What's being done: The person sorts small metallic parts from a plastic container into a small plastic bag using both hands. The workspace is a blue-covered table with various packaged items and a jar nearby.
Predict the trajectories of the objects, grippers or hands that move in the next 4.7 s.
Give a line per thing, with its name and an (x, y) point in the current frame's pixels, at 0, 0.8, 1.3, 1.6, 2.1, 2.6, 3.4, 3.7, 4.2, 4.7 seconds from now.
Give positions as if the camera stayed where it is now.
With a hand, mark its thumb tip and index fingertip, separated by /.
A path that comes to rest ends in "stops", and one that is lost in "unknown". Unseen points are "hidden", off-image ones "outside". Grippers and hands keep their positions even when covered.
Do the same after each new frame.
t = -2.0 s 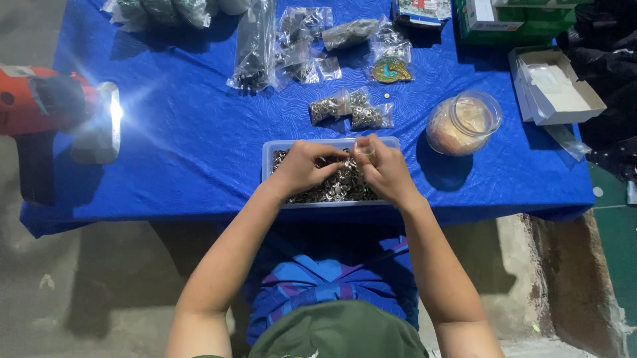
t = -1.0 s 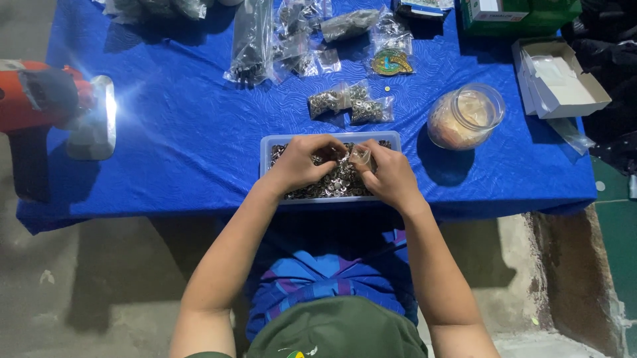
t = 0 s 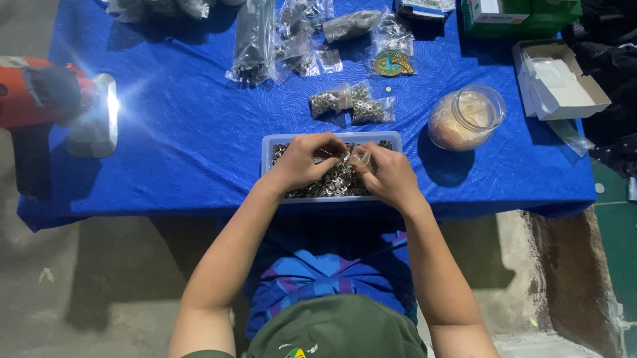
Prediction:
left hand: (340, 161)/(345, 150) (344, 158)/(348, 150) (334, 153)/(345, 147) (343, 151)/(344, 139) (373, 150)/(373, 142) (362, 145)/(363, 138) (317, 137)/(332, 155) (325, 144)/(323, 162) (334, 161)/(339, 154) (334, 168)/(338, 158)

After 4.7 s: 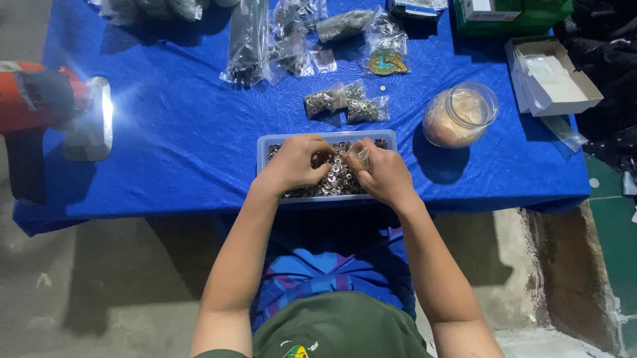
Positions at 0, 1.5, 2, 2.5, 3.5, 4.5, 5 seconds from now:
small clear plastic bag: (362, 156) (357, 159) (366, 152) (343, 145) (371, 159) stops
left hand: (330, 166)/(334, 156) (336, 165)/(343, 145) (321, 139)/(329, 132) (318, 144)/(331, 137) (315, 142)/(326, 152) (345, 169)/(346, 159) (342, 158)/(342, 157)
right hand: (344, 159)/(355, 154) (341, 164)/(344, 160) (353, 160)/(356, 155) (335, 150)/(340, 148) (346, 161)/(350, 152) (342, 161)/(350, 164) (348, 157)/(350, 157)

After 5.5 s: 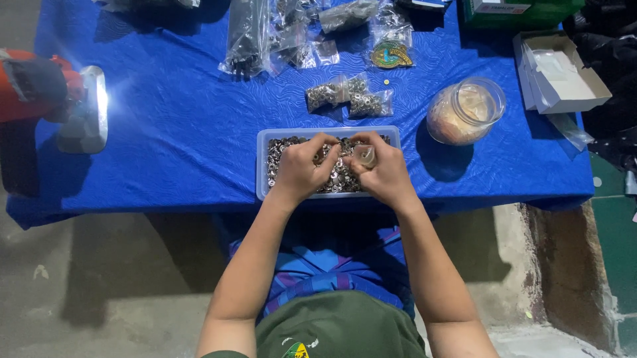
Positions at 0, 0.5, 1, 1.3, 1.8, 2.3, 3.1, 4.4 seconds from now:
small clear plastic bag: (365, 156) (355, 161) (362, 154) (361, 157) (363, 148) (378, 147) (361, 148) (360, 153)
left hand: (338, 147)/(336, 148) (349, 166)/(351, 164) (356, 154)/(369, 139) (359, 161)/(356, 148) (332, 152)/(334, 145) (358, 186)/(357, 171) (342, 165)/(343, 160) (339, 152)/(339, 146)
right hand: (345, 161)/(350, 142) (344, 166)/(348, 147) (358, 166)/(355, 142) (358, 165)/(352, 144) (355, 148)/(357, 145) (365, 143)/(375, 145) (352, 156)/(363, 150) (351, 161)/(368, 157)

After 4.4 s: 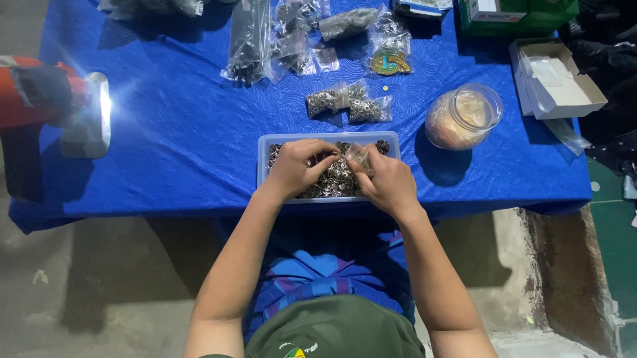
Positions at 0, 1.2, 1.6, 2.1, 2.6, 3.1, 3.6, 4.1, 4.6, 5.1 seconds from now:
small clear plastic bag: (359, 158) (361, 161) (360, 163) (362, 164) (357, 159) (360, 157) (357, 160) (356, 160) (347, 170) (360, 159)
left hand: (339, 157)/(339, 151) (360, 151)/(361, 146) (359, 154)/(357, 149) (365, 158)/(363, 159) (362, 149)/(356, 152) (337, 165)/(337, 153) (334, 162)/(333, 157) (336, 169)/(334, 163) (333, 167)/(334, 162) (332, 159)/(336, 155)
right hand: (351, 166)/(367, 161) (354, 175)/(366, 160) (355, 172)/(363, 156) (356, 175)/(366, 159) (357, 172)/(365, 157) (350, 167)/(367, 160) (350, 171)/(365, 162) (348, 172)/(349, 155) (339, 179)/(339, 164) (345, 172)/(353, 148)

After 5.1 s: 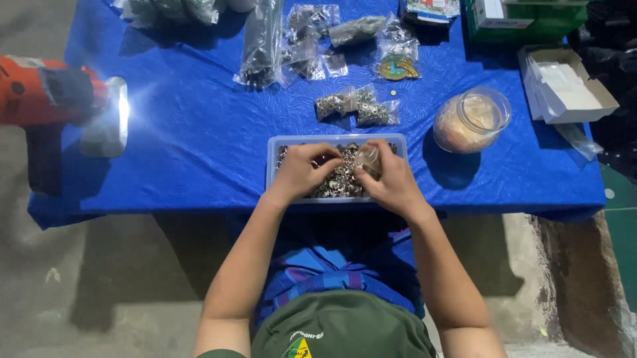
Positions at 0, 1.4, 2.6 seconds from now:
left hand: (341, 160)/(345, 156) (322, 153)/(342, 148) (358, 170)/(370, 157)
right hand: (353, 173)/(361, 150) (358, 168)/(366, 162) (371, 152)/(378, 149)

